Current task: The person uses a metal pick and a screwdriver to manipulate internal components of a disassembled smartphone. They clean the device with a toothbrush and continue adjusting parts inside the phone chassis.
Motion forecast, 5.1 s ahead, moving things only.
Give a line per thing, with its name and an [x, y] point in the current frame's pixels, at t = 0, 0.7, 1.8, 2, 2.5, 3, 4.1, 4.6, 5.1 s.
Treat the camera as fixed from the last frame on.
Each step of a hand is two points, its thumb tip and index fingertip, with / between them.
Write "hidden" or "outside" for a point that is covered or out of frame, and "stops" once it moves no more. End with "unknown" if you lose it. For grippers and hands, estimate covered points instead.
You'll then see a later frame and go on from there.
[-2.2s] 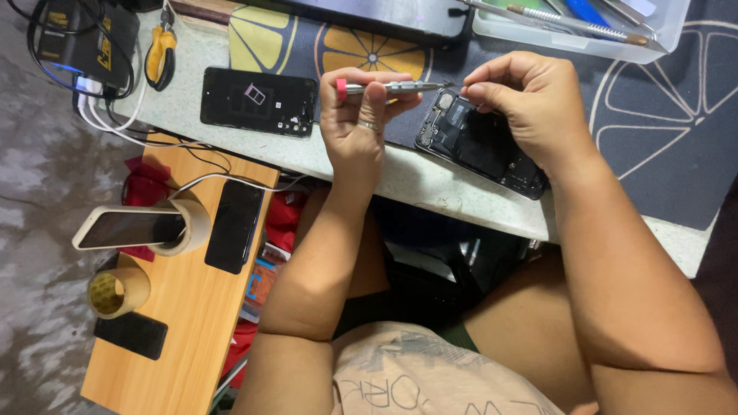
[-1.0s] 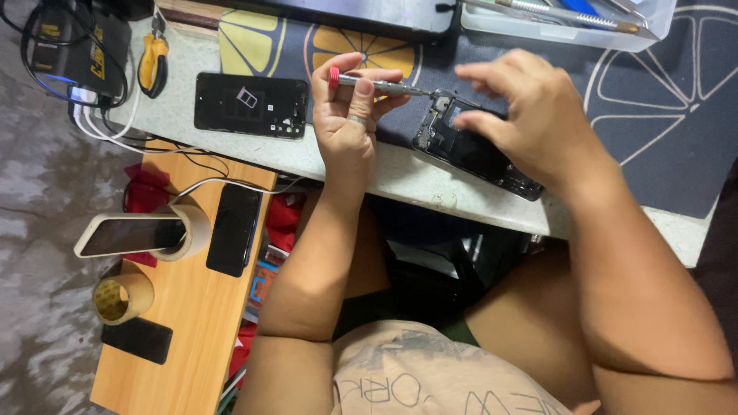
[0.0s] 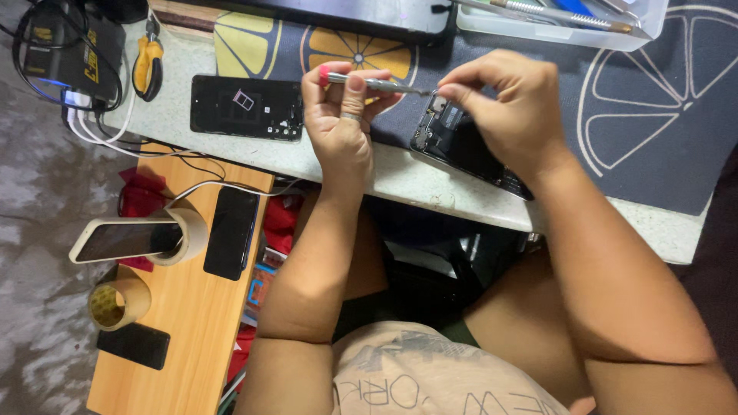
silver precision screwdriver with red cap: [371, 83] [362, 85] [370, 84] [376, 88] [367, 83] [384, 90] [387, 95] stops
left hand: [353, 78]/[348, 67] [345, 80]/[339, 70] [353, 79]/[349, 73] [361, 82]/[356, 74] [346, 82]/[343, 69] [370, 101]/[351, 84] [385, 101]/[353, 80] stops
right hand: [447, 91]/[449, 86] [458, 93]/[457, 85] [442, 94]/[447, 78] [431, 99]/[435, 85] [456, 77]/[449, 75] [469, 67]/[456, 73] [461, 71]/[450, 75] stops

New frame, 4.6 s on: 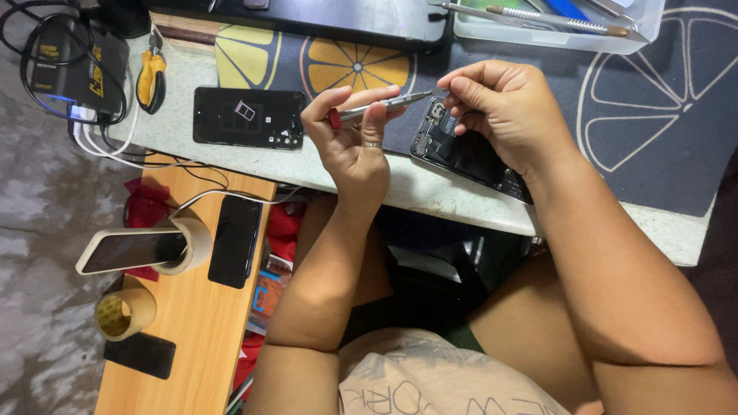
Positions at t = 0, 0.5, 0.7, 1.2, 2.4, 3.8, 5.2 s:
silver precision screwdriver with red cap: [383, 106] [383, 108] [383, 109] [382, 103] [406, 76] [433, 83] [438, 78]
left hand: [377, 109]/[348, 92] [377, 112]/[347, 96] [380, 114]/[350, 98] [375, 108]/[318, 71] [406, 76]/[384, 35] [433, 81]/[432, 51] [447, 80]/[450, 41]
right hand: [456, 79]/[445, 85] [455, 82]/[444, 86] [454, 81]/[443, 86] [449, 86]/[440, 90] [456, 169]/[457, 121] [452, 171]/[454, 124] [465, 175]/[454, 127]

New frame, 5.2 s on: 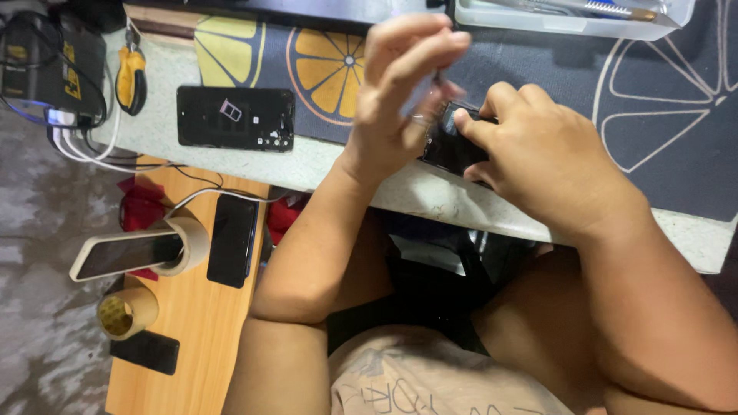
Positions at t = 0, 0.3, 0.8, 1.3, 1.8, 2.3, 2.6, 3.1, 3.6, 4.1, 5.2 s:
silver precision screwdriver with red cap: [438, 76] [436, 66] [433, 70] [432, 72] [430, 83] [432, 90] [429, 89] [431, 88] [423, 84] [420, 84] [375, 70]
opened smartphone chassis with exposed internals: [475, 146] [479, 145] [482, 147] [490, 158] stops
left hand: [450, 76]/[451, 35] [442, 67]/[445, 26] [447, 71]/[442, 31] [443, 78]/[442, 37] [447, 84]/[448, 47] [448, 91]/[449, 57] [444, 90]/[444, 54] [442, 88]/[442, 52] [435, 87]/[433, 46] [433, 85]/[430, 44] [388, 79]/[315, 47]
right hand: [472, 178]/[461, 124] [470, 178]/[459, 123] [473, 180]/[462, 126] [515, 110]/[507, 82] [527, 96]/[520, 76] [501, 124]/[495, 113] [521, 117]/[499, 112] [506, 110]/[501, 111] [508, 162]/[506, 167] [464, 104]/[471, 99] [457, 78]/[454, 86]

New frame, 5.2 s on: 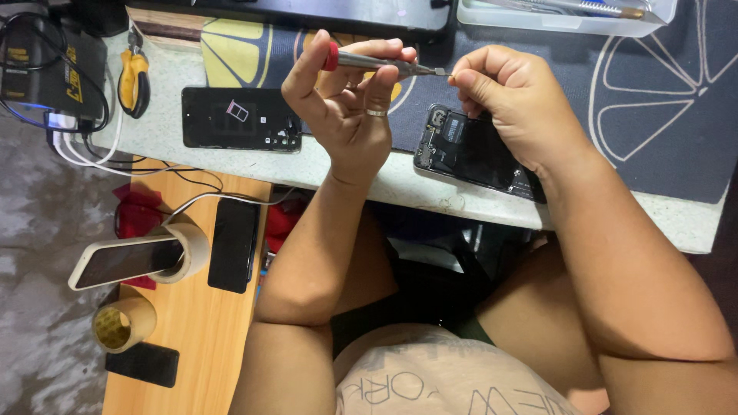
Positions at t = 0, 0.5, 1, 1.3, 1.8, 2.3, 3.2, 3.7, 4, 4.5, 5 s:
silver precision screwdriver with red cap: [383, 63] [387, 62] [389, 60] [371, 60] [399, 69] [427, 67] [434, 71] [438, 73] [441, 75] [442, 67] [456, 54]
opened smartphone chassis with exposed internals: [484, 152] [484, 152] [484, 152] [484, 152] [480, 135] [483, 131] stops
left hand: [394, 74]/[326, 41] [400, 74]/[331, 30] [410, 73]/[335, 31] [394, 69]/[317, 31] [415, 83]/[363, 43] [436, 83]/[403, 45] [438, 84]/[417, 46] [442, 85]/[425, 50] [445, 86]/[429, 56] [462, 80]/[433, 38] [456, 68]/[451, 26]
right hand: [456, 74]/[452, 83] [455, 76]/[454, 84] [468, 63]/[456, 74] [452, 171]/[469, 105] [460, 161]/[471, 100] stops

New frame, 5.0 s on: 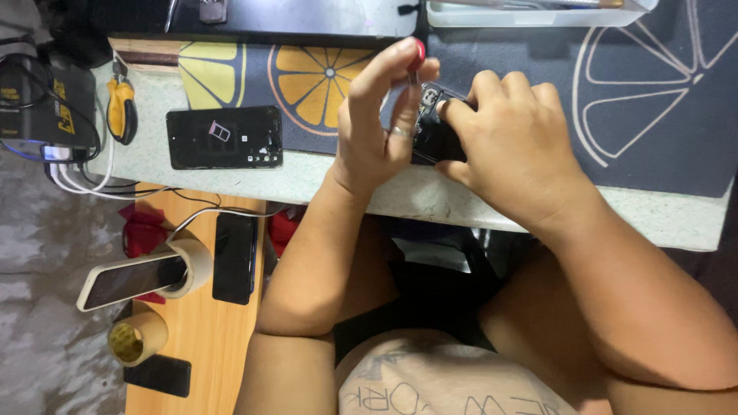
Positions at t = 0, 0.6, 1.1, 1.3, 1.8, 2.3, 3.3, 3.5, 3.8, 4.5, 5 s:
silver precision screwdriver with red cap: [415, 71] [410, 69] [417, 81] [430, 77] [423, 84] [416, 88] [387, 86] [356, 83] [366, 86] [373, 84] [358, 90]
opened smartphone chassis with exposed internals: [464, 139] [467, 141] [469, 141] [470, 139] [465, 140] [460, 145] [473, 151] stops
left hand: [419, 84]/[403, 47] [423, 85]/[411, 60] [437, 80]/[415, 57] [433, 93]/[429, 68] [441, 101]/[422, 68] [436, 103]/[416, 71] [411, 95]/[366, 66] [382, 87]/[319, 64] [396, 88]/[341, 70] [398, 87]/[351, 67] [387, 95]/[317, 79]
right hand: [445, 171]/[449, 113] [448, 172]/[452, 114] [451, 171]/[453, 111] [450, 171]/[454, 109] [449, 172]/[451, 113] [445, 176]/[453, 124] [463, 131]/[458, 96] [460, 124]/[458, 96] [429, 105]/[435, 100] [422, 94]/[431, 95] [442, 86]/[448, 78]

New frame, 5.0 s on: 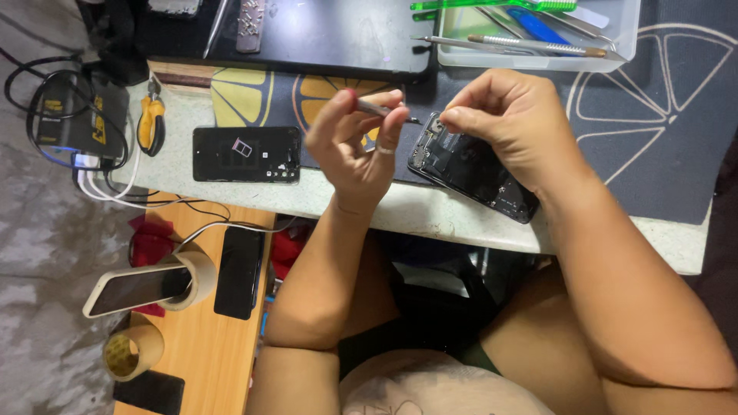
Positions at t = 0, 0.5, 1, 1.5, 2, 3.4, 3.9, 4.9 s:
left hand: [401, 116]/[347, 98] [396, 128]/[328, 112] [396, 124]/[333, 112] [415, 121]/[348, 101] [410, 116]/[342, 95] [408, 112]/[341, 90] stops
right hand: [447, 113]/[452, 106] [460, 102]/[461, 94] [456, 107]/[460, 93] [456, 104]/[463, 91] [458, 108]/[462, 86] stops

